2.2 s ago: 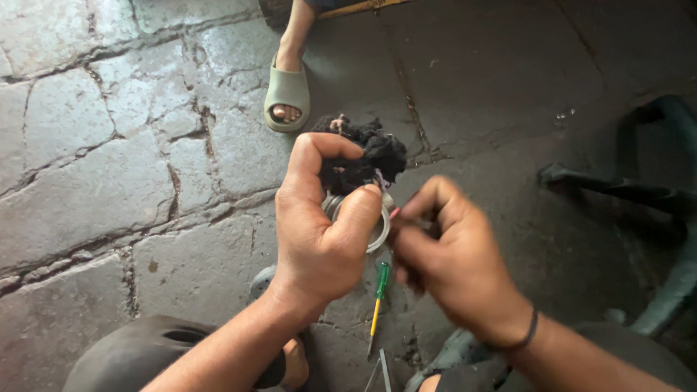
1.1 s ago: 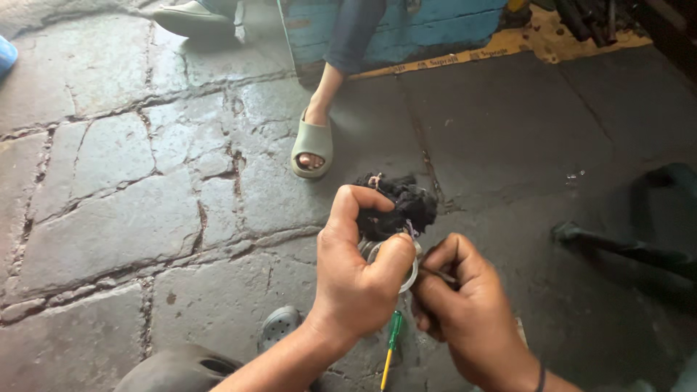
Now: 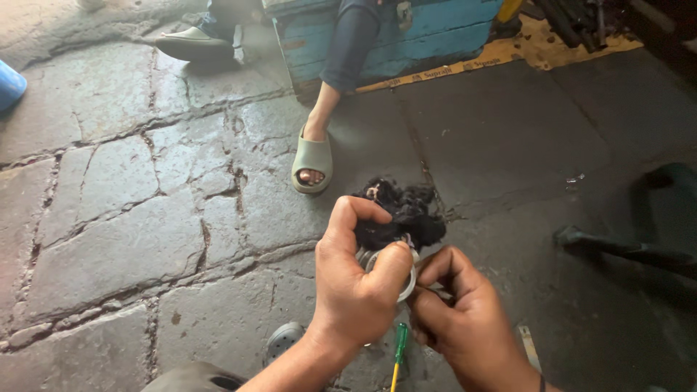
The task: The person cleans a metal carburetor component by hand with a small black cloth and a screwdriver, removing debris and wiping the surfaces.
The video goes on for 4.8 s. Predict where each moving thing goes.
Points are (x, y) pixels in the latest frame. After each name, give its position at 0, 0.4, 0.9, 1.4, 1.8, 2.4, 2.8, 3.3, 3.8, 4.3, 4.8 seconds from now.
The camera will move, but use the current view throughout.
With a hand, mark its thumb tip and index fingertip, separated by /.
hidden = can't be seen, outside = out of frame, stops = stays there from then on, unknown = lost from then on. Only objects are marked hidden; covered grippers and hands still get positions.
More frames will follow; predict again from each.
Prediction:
silver metal carburetor part: (395, 272) (398, 270) (399, 268) (394, 268) (391, 266) (390, 266) (388, 266) (385, 265) (378, 263) (361, 255) (364, 256)
black cloth: (402, 215) (395, 216) (399, 214) (395, 211) (394, 209) (390, 209) (393, 207) (391, 209) (378, 205) (381, 212) (384, 217)
dark piece of sandpaper: (438, 292) (446, 267) (447, 272) (449, 268) (428, 298) (441, 277) (429, 292) (425, 294) (467, 277) (487, 277) (564, 204)
left hand: (397, 244)/(386, 226) (393, 238)/(381, 220) (397, 239)/(385, 222) (391, 239)/(379, 221) (392, 234)/(378, 219) (390, 236)/(375, 219) (389, 235)/(375, 221) (384, 234)/(372, 220) (373, 230)/(362, 216) (340, 214)/(344, 211) (348, 215)/(352, 212)
right hand: (417, 287)/(430, 278) (420, 274)/(432, 266) (421, 278)/(435, 269) (417, 277)/(431, 266) (408, 287)/(421, 280) (416, 276)/(432, 267) (410, 285)/(424, 273) (401, 295)/(414, 284) (457, 249)/(447, 255) (470, 253)/(458, 263) (546, 209)/(559, 184)

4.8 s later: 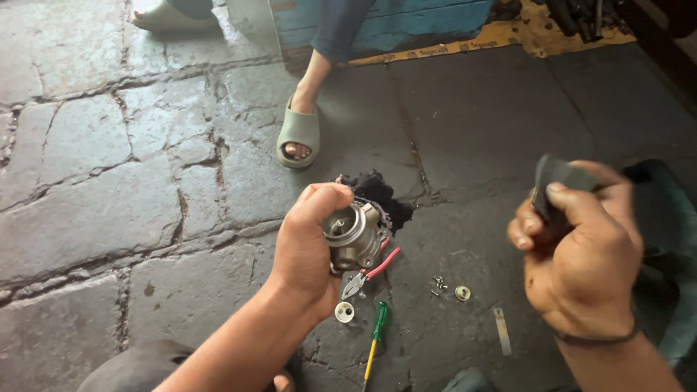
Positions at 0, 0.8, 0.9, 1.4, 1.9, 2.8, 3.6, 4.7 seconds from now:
silver metal carburetor part: (354, 236) (375, 246) (387, 248) (386, 238) (386, 245) (388, 253) (386, 255) (391, 258)
black cloth: (377, 197) (408, 221) (411, 216) (423, 272) (401, 274) (398, 279) stops
dark piece of sandpaper: (559, 189) (444, 236) (438, 232) (437, 236) (435, 242) (432, 243) (442, 243) (441, 245)
left hand: (340, 193)/(344, 191) (365, 209)/(400, 219) (371, 220)/(413, 224) (364, 224)/(410, 239) (378, 203)/(393, 248) (385, 210)/(395, 250) (387, 213)/(390, 257) (388, 217)/(392, 259)
right hand: (540, 194)/(555, 169) (436, 242)/(426, 232) (434, 240)/(423, 228) (426, 238)/(419, 228) (409, 247)/(424, 223) (407, 247)/(417, 233) (415, 239)/(424, 235) (411, 257)/(428, 251)

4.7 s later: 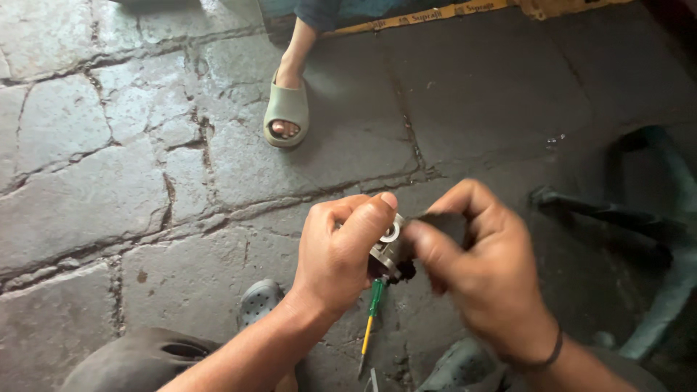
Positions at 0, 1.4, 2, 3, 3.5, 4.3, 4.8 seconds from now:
silver metal carburetor part: (389, 244) (376, 239) (386, 231) (386, 241) (392, 240) (365, 226) (380, 240)
black cloth: (401, 268) (410, 260) (396, 256) (399, 265) (398, 268) (384, 261) (390, 261)
dark piece of sandpaper: (441, 229) (466, 215) (427, 224) (431, 219) (433, 216) (423, 226) (427, 225)
left hand: (385, 201)/(390, 244) (360, 190)/(391, 232) (374, 189)/(382, 226) (361, 202)/(387, 228) (362, 200)/(388, 223) (335, 192)/(380, 214) (353, 203)/(381, 225)
right hand: (410, 242)/(428, 235) (455, 195)/(458, 196) (411, 221)/(407, 206) (404, 212)/(402, 205) (402, 211)/(404, 207) (419, 215)/(423, 204) (397, 220)/(397, 209)

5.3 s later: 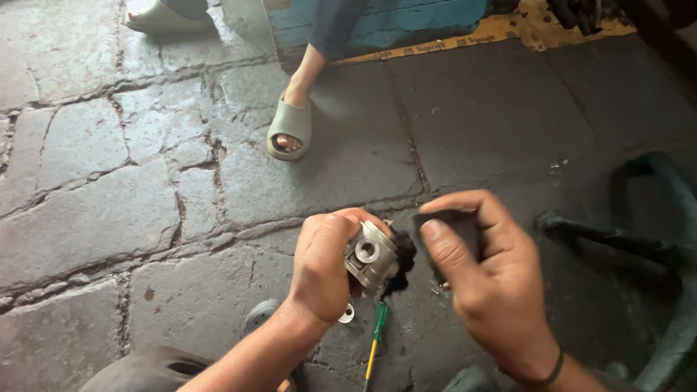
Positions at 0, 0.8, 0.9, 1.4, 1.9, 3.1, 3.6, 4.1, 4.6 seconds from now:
silver metal carburetor part: (370, 256) (375, 268) (364, 258) (352, 246) (372, 253) (374, 245) (374, 248) stops
black cloth: (401, 261) (403, 304) (405, 300) (399, 272) (391, 284) (376, 282) (382, 283) stops
dark piece of sandpaper: (450, 237) (429, 252) (430, 251) (442, 244) (428, 254) (426, 262) (433, 245) stops
left hand: (346, 221)/(385, 244) (351, 223)/(385, 247) (344, 215)/(385, 240) (329, 203)/(379, 233) (345, 213)/(384, 237) (353, 217)/(355, 247) (355, 216)/(351, 251) (362, 209)/(371, 251) (360, 216)/(361, 250)
right hand: (427, 231)/(424, 219) (400, 247)/(396, 236) (404, 247)/(400, 236) (426, 236)/(423, 227) (404, 252)/(406, 242) (391, 256)/(402, 251) (397, 246)/(417, 240) (410, 241)/(422, 229) (394, 254)/(408, 246)

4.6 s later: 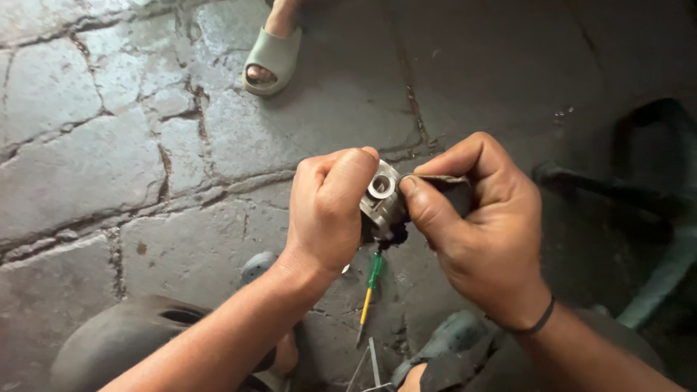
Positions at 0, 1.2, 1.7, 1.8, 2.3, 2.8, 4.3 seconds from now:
silver metal carburetor part: (382, 199) (379, 197) (384, 189) (381, 190) (386, 189) (371, 197) (362, 180)
black cloth: (392, 233) (381, 236) (389, 238) (380, 243) (388, 240) (403, 221) (442, 191)
dark piece of sandpaper: (446, 195) (439, 210) (452, 193) (432, 217) (447, 184) (473, 199) hidden
left hand: (363, 160)/(364, 199) (365, 157)/(366, 198) (364, 155)/(369, 196) (366, 152)/(370, 194) (364, 150)/(364, 195) (347, 147)/(381, 189) (338, 137)/(373, 163)
right hand: (400, 201)/(416, 192) (401, 207)/(411, 199) (404, 194)/(417, 191) (401, 197)/(415, 194) (405, 192)/(419, 188) (446, 183)/(452, 135) (466, 164)/(447, 152)

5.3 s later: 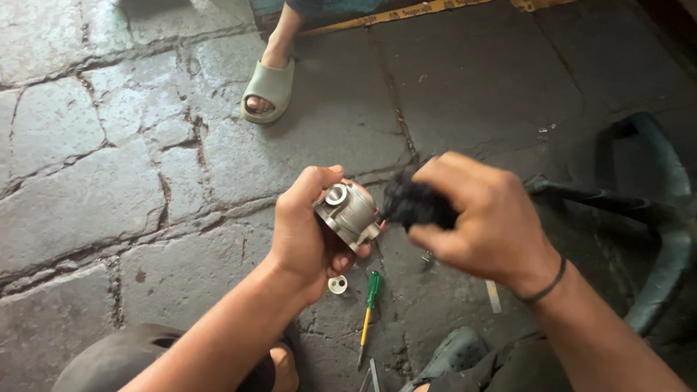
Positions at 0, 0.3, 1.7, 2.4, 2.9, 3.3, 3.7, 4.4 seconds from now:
silver metal carburetor part: (348, 213) (349, 217) (334, 205) (359, 200) stops
black cloth: (415, 204) (471, 173) (369, 223) (369, 235) (373, 244) stops
dark piece of sandpaper: hidden hidden (408, 231) (408, 207) (416, 205) (415, 211) (415, 216) (422, 206)
left hand: (334, 171)/(363, 205) (330, 165)/(366, 206) (304, 162)/(344, 181) (354, 162)/(374, 190) (368, 168)/(374, 191) (368, 169)/(374, 197) stops
right hand: (415, 226)/(419, 184) (517, 151)/(476, 141) (374, 258)/(375, 218) (401, 203)/(394, 194) (391, 206)/(404, 200) (385, 211)/(402, 206) (387, 215)/(401, 208) (393, 208)/(408, 204)

